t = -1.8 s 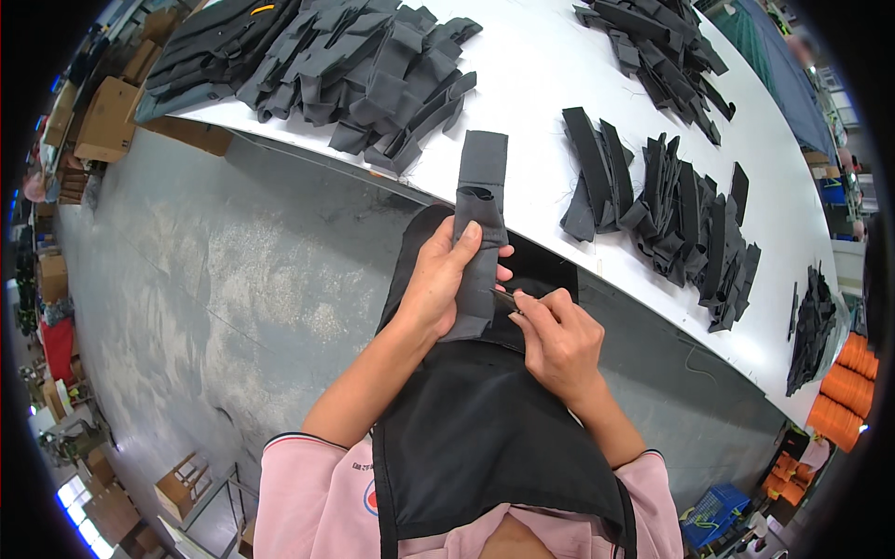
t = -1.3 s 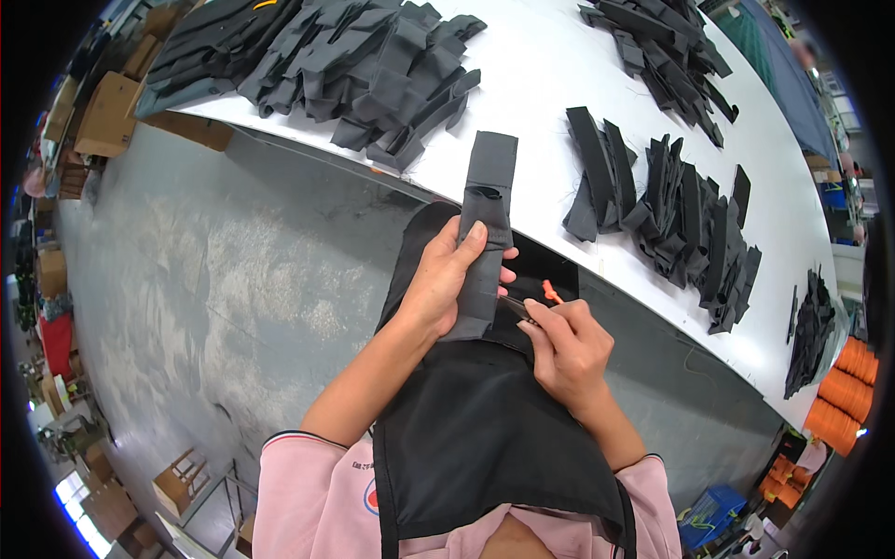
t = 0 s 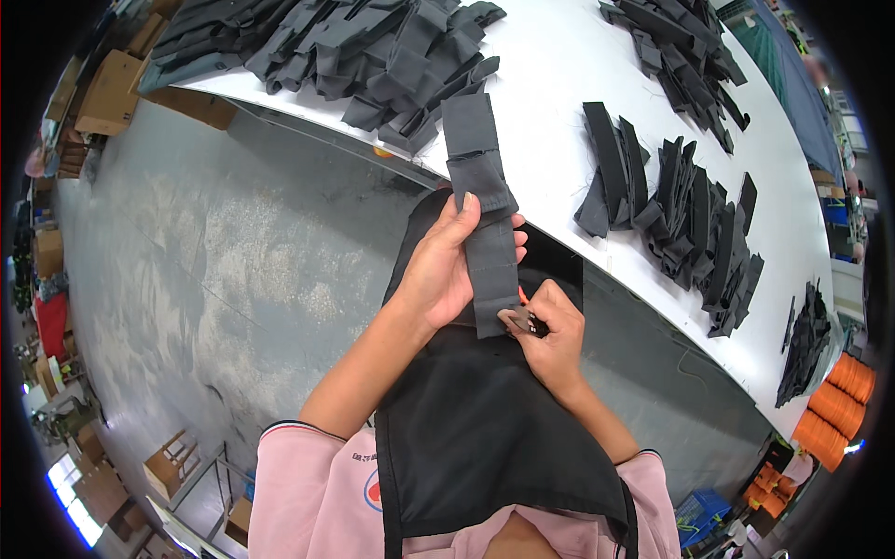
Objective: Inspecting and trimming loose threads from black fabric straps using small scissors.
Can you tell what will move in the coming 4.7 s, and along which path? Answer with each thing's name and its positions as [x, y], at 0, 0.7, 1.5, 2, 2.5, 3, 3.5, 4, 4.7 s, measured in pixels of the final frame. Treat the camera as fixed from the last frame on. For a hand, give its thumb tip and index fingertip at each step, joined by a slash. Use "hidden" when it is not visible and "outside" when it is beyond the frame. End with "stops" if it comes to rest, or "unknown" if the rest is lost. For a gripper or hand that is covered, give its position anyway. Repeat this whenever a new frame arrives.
dark gray fabric strap: [487, 218] [504, 254] [523, 284] [498, 293] [504, 296] [503, 296] [505, 303] [488, 256] [505, 211]
small thread snips with orange tie: [526, 323] [545, 261] [563, 222] [561, 303] [560, 303] [557, 304] [546, 298] [540, 356] [556, 300]
left hand: [466, 192]/[495, 195] [488, 234]/[517, 247] [544, 314]/[519, 285] [521, 298]/[510, 255] [526, 328]/[521, 269] [526, 331]/[518, 269] [525, 344]/[515, 284] [495, 194]/[490, 216] [526, 236]/[522, 188]
right hand: [498, 317]/[512, 311] [535, 273]/[542, 214] [547, 222]/[544, 232] [546, 310]/[567, 285] [552, 306]/[566, 291] [555, 311]/[564, 297] [545, 305]/[555, 290] [518, 350]/[531, 320] [544, 286]/[537, 282]

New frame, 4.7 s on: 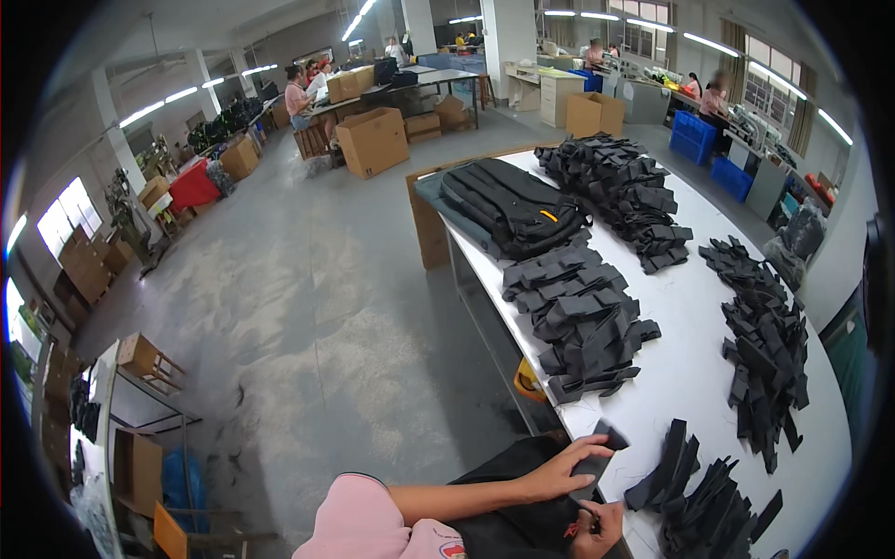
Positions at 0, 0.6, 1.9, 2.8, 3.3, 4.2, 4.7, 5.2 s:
dark gray fabric strap: [593, 458] [592, 469] [582, 474] [581, 471] [582, 482] [585, 490] [587, 484] [578, 490]
small thread snips with orange tie: [590, 516] [616, 492] [603, 495] [599, 494] [608, 505] [603, 506] [608, 493] [588, 515]
left hand: [596, 476]/[609, 452] [588, 495]/[592, 475] [580, 481]/[583, 477] [580, 484]/[583, 478] [582, 488]/[586, 485] [584, 496]/[590, 490] [584, 499]/[583, 493] [587, 479]/[587, 486]
right hand: [589, 506]/[587, 501] [604, 483]/[602, 483] [597, 500]/[613, 488] [592, 497]/[611, 481] [600, 509]/[616, 494] [597, 509]/[612, 494] [604, 504]/[613, 493] [581, 502]/[596, 484]

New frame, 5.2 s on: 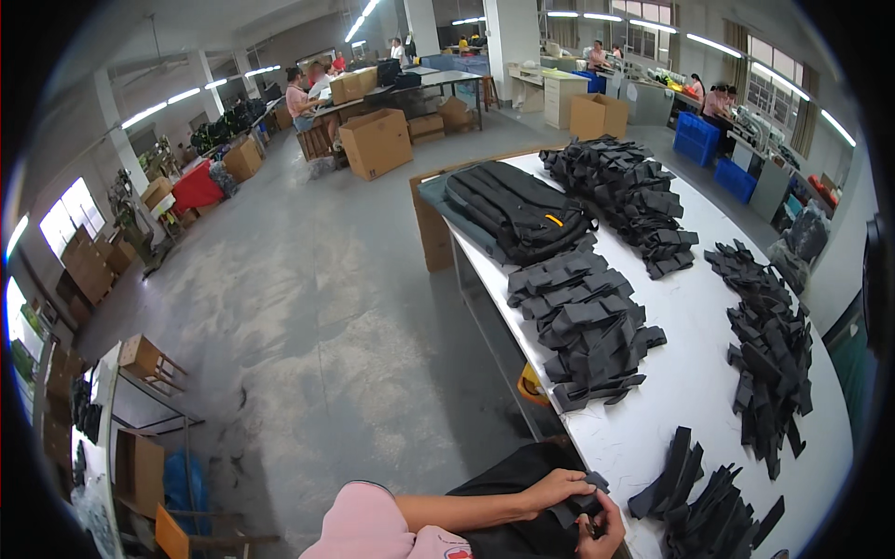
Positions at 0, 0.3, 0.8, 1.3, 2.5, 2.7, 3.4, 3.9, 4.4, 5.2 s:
dark gray fabric strap: [583, 500] [585, 504] [593, 488] [574, 482] [575, 488] stops
small thread snips with orange tie: [593, 525] [602, 513] [630, 474] [594, 525] [598, 513] [594, 512] [592, 514] [582, 513] [581, 515] [587, 522]
left hand: [592, 488]/[592, 495] [594, 493]/[603, 493] [597, 484]/[584, 491] [588, 464]/[590, 470] [590, 473]/[579, 480] [590, 473]/[581, 481] [592, 470]/[572, 482] [591, 475]/[572, 487] [591, 477]/[573, 488] [593, 478]/[592, 484]
right hand: [586, 512]/[601, 494] [600, 498]/[608, 494] [616, 475]/[610, 473] [583, 525]/[603, 513] [594, 519]/[606, 507] [593, 521]/[601, 509] [585, 523]/[600, 506] [579, 524]/[593, 509] [575, 524]/[592, 510] [581, 528]/[596, 518]

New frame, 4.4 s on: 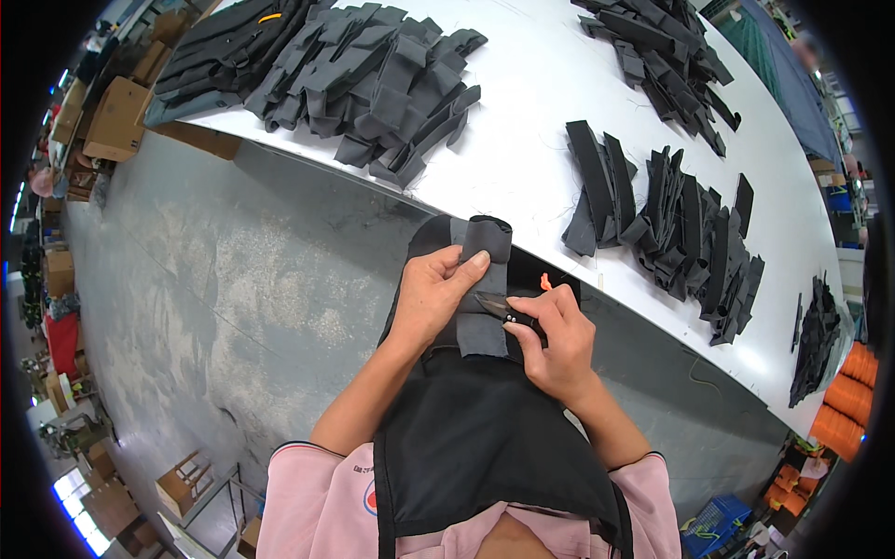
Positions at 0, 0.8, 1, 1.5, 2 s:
dark gray fabric strap: [484, 285] [485, 283] [484, 276] [486, 238] [364, 92]
small thread snips with orange tie: [509, 313] [523, 318] [527, 315] [568, 308] [586, 194]
left hand: [485, 254]/[475, 281] [489, 253]/[496, 258] [485, 250]/[497, 257] [474, 246]/[479, 240] [320, 106]/[332, 113]
right hand: [511, 325]/[517, 301] [522, 326]/[530, 308] [528, 328]/[537, 309] [543, 302]/[545, 286] [581, 198]/[607, 174]

